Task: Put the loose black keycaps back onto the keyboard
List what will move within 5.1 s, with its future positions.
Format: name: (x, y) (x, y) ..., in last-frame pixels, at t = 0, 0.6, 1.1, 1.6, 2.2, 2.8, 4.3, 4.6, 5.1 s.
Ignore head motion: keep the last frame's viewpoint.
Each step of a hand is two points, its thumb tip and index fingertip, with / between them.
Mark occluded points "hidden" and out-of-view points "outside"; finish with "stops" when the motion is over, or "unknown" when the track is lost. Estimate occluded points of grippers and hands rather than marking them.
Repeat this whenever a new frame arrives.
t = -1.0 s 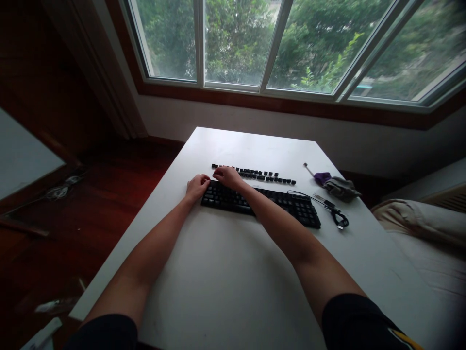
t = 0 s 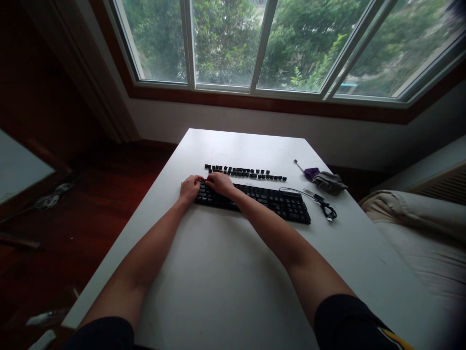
black keycap: hidden hidden hidden (211, 172) (209, 175) (212, 181) stops
right hand: (207, 183)/(208, 182) (206, 184)/(207, 183) (209, 177)/(209, 178) (211, 172)/(210, 168) (212, 175)/(210, 172) (213, 183)/(212, 183) (212, 185)/(211, 185) (218, 173)/(217, 172) (214, 171)/(214, 169)

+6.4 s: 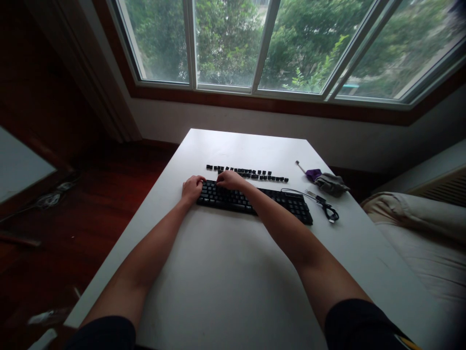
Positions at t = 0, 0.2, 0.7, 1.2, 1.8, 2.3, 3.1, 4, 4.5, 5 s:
black keycap: hidden hidden hidden hidden (220, 173) (218, 171) (220, 184) stops
right hand: (218, 185)/(217, 184) (219, 185)/(217, 185) (218, 186)/(217, 185) (218, 180)/(219, 182) (220, 174)/(219, 169) (219, 173)/(217, 172) (220, 185)/(220, 184) (223, 187)/(221, 186) (223, 187)/(221, 187) (226, 175)/(224, 170)

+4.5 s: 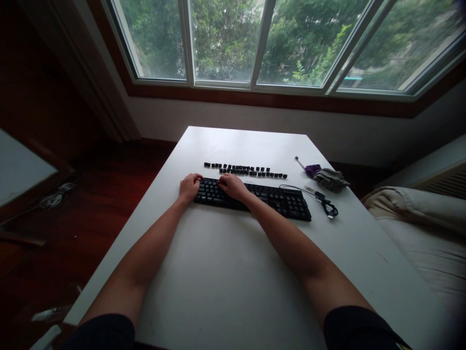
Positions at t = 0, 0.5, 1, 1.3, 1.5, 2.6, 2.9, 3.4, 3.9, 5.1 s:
black keycap: (221, 170) (221, 170) (221, 171) (219, 174) (222, 178) (222, 182) (221, 181) (221, 182) (221, 182) hidden
right hand: (220, 184)/(219, 184) (223, 172)/(221, 168) (221, 171)/(221, 170) (222, 175)/(221, 174) (224, 179)/(223, 178) (224, 185)/(223, 184) (223, 185)/(222, 185) (226, 172)/(225, 168) (225, 172)/(224, 170) (229, 186)/(229, 185)

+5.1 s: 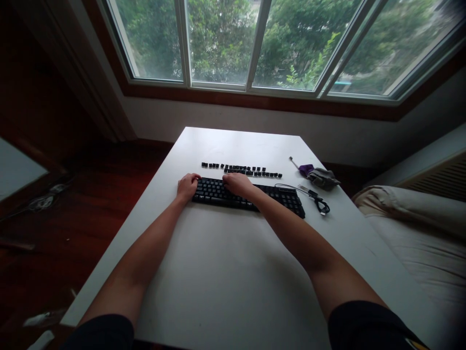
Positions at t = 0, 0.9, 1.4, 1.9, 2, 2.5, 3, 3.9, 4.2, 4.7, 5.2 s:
black keyboard: (247, 197) (247, 197) (238, 195) stops
black keycap: hidden (227, 171) (227, 171) (226, 170) (226, 170) (224, 171) (220, 179) stops
left hand: (196, 180)/(201, 178) (197, 179)/(201, 179) (202, 176)/(203, 174) (211, 185)/(215, 183) (211, 185)/(215, 184) (210, 184)/(214, 182) (211, 185)/(214, 182) stops
right hand: (226, 186)/(226, 184) (226, 184)/(225, 185) (218, 181)/(216, 181) (227, 170)/(226, 167) (227, 170)/(226, 167) (226, 171)/(224, 169) (222, 180)/(220, 179) (220, 183)/(219, 182) (218, 182)/(219, 182) (218, 183)/(218, 183) (232, 172)/(231, 169)

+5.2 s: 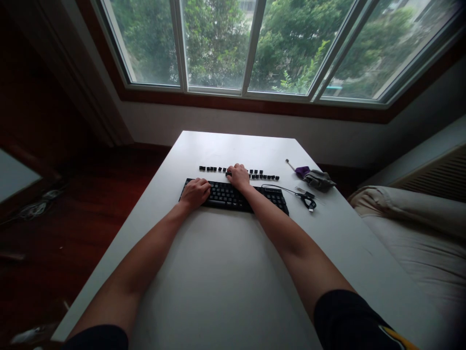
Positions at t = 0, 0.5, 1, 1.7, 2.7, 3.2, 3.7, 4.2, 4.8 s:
black keycap: (228, 174) (224, 175) (221, 183) (221, 183) (222, 184) (221, 184) (221, 184) hidden hidden
black keycap: hidden hidden hidden (231, 175) (231, 175) (230, 174) (230, 175) (226, 183) (224, 184)
right hand: (229, 176)/(229, 172) (226, 176)/(224, 174) (222, 186)/(221, 185) (222, 188)/(221, 186) (223, 189)/(221, 182) (231, 175)/(231, 172) (231, 175)/(230, 173) (229, 185)/(226, 185) (227, 189)/(224, 186)

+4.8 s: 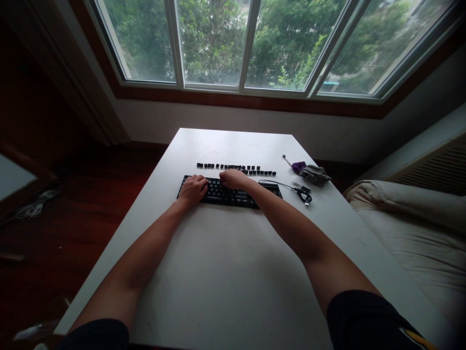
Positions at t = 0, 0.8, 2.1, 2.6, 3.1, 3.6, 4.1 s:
black keycap: hidden hidden (231, 171) (227, 180) stops
right hand: (225, 185)/(222, 183) (220, 182)/(224, 180) (232, 171)/(231, 168) (229, 182)/(227, 182) stops

